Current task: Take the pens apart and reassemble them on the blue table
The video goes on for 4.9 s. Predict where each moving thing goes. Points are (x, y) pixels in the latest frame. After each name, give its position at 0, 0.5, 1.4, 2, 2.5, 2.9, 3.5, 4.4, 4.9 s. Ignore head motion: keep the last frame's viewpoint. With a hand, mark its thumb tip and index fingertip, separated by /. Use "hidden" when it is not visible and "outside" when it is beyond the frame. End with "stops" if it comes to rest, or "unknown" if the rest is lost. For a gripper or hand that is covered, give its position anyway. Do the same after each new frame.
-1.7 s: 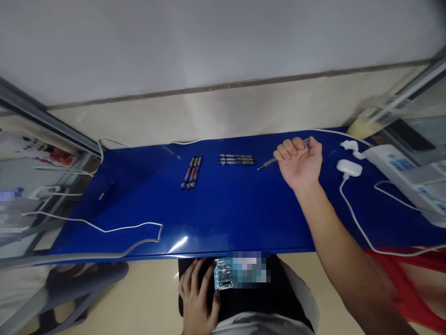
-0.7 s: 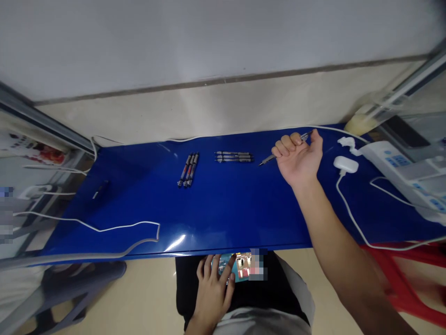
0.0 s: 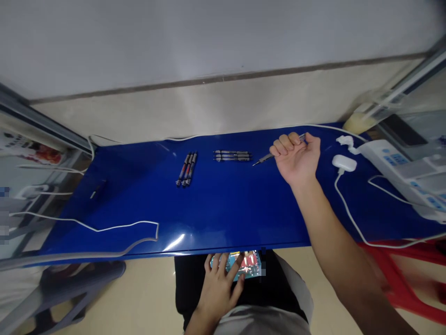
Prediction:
grey click pen: (279, 151) (283, 150) (280, 151) (280, 151) (278, 153) (280, 152) (279, 153) (262, 158) (254, 163)
left hand: (241, 274)/(244, 254) (250, 276)/(254, 254) (236, 272)/(240, 252) (238, 276)/(243, 257) (236, 270)/(242, 252) (236, 264)/(234, 253) (221, 284)/(226, 296) (246, 167)/(253, 177) (238, 159)/(250, 172)
right hand: (310, 124)/(302, 146) (317, 120)/(302, 146) (311, 124)/(302, 147) (308, 126)/(300, 147) (306, 127)/(300, 148) (310, 124)/(300, 147) (309, 124)/(297, 147) (284, 134)/(280, 155) (278, 138)/(277, 155)

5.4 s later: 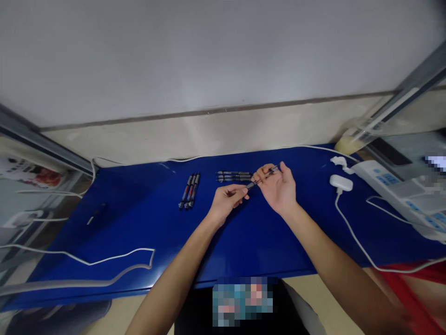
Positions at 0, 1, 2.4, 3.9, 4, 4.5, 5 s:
grey click pen: (252, 184) (203, 192) stops
dark grey click pen: (234, 180) (235, 189) (241, 189) (242, 189) (241, 188) (225, 188) (225, 182)
dark pen grip section: hidden hidden hidden hidden hidden (275, 171) (262, 180)
left hand: (249, 190)/(249, 191) (220, 178)/(217, 172) (240, 193)/(236, 192) (239, 189)/(240, 195) (238, 189)/(239, 196) (231, 184)/(230, 195) (228, 177)/(231, 188)
right hand: (282, 159)/(271, 173) (244, 192)/(242, 188) (242, 192)/(243, 188) (246, 188)/(244, 194) (247, 188)/(244, 191) (267, 169)/(266, 168) (261, 171)/(260, 173)

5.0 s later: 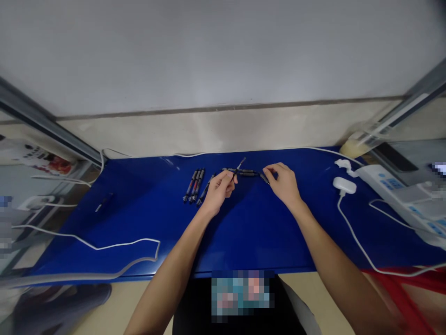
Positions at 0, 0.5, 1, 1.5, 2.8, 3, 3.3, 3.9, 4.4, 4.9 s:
dark grey click pen: (229, 178) (232, 189) (225, 186) (223, 183) stops
left hand: (233, 173)/(235, 184) (242, 184)/(242, 187) (235, 178)/(228, 191) (233, 176)/(223, 190) (229, 172)/(224, 188) stops
right hand: (265, 169)/(264, 171) (255, 174)/(258, 189) (251, 179)/(251, 179) (254, 176)/(253, 180) (256, 173)/(254, 182) (255, 175)/(255, 181) (256, 173)/(256, 184) (252, 178)/(252, 177) (254, 175)/(254, 182) (257, 172)/(257, 183)

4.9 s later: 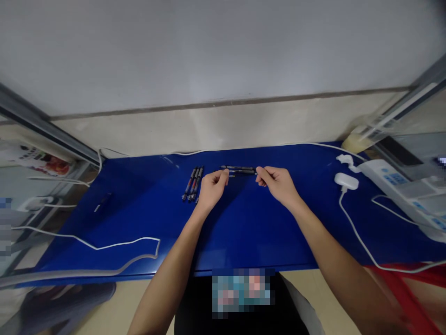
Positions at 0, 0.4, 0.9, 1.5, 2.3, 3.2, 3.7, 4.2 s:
dark grey click pen: (220, 179) (221, 178) (240, 184) (235, 178) (236, 178) (244, 182) (248, 185) (248, 182)
dark pen grip section: (264, 175) (265, 174) (258, 181) (269, 171) (265, 166) (255, 180) hidden hidden
left hand: (228, 170)/(224, 186) (228, 170)/(224, 187) (245, 185)/(239, 189) (239, 180)/(237, 180) (239, 180)/(238, 182) (244, 186)/(243, 185) stops
right hand: (256, 169)/(256, 181) (256, 169)/(257, 181) (248, 179)/(249, 185) (264, 172)/(267, 174) (261, 166)/(259, 164) (249, 177)/(254, 184) (248, 179)/(255, 190) (247, 181)/(250, 187)

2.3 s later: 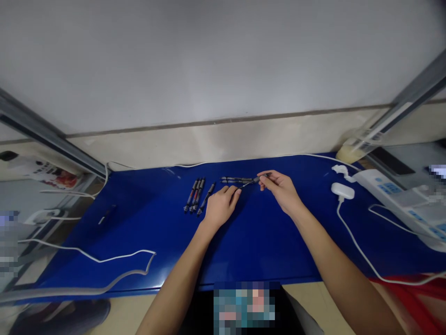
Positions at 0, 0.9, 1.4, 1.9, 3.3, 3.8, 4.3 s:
dark grey click pen: (236, 189) (243, 193) (247, 196) (248, 193) (285, 175) (289, 179) (286, 178)
dark pen grip section: (263, 178) (254, 191) hidden hidden hidden hidden hidden
left hand: (239, 191)/(238, 193) (244, 197)/(243, 195) stops
right hand: (259, 177)/(258, 175) (248, 188)/(253, 194) (247, 190)/(255, 201) (246, 192)/(249, 198) (292, 165)/(270, 171) (330, 157)/(302, 178) (320, 153)/(304, 177)

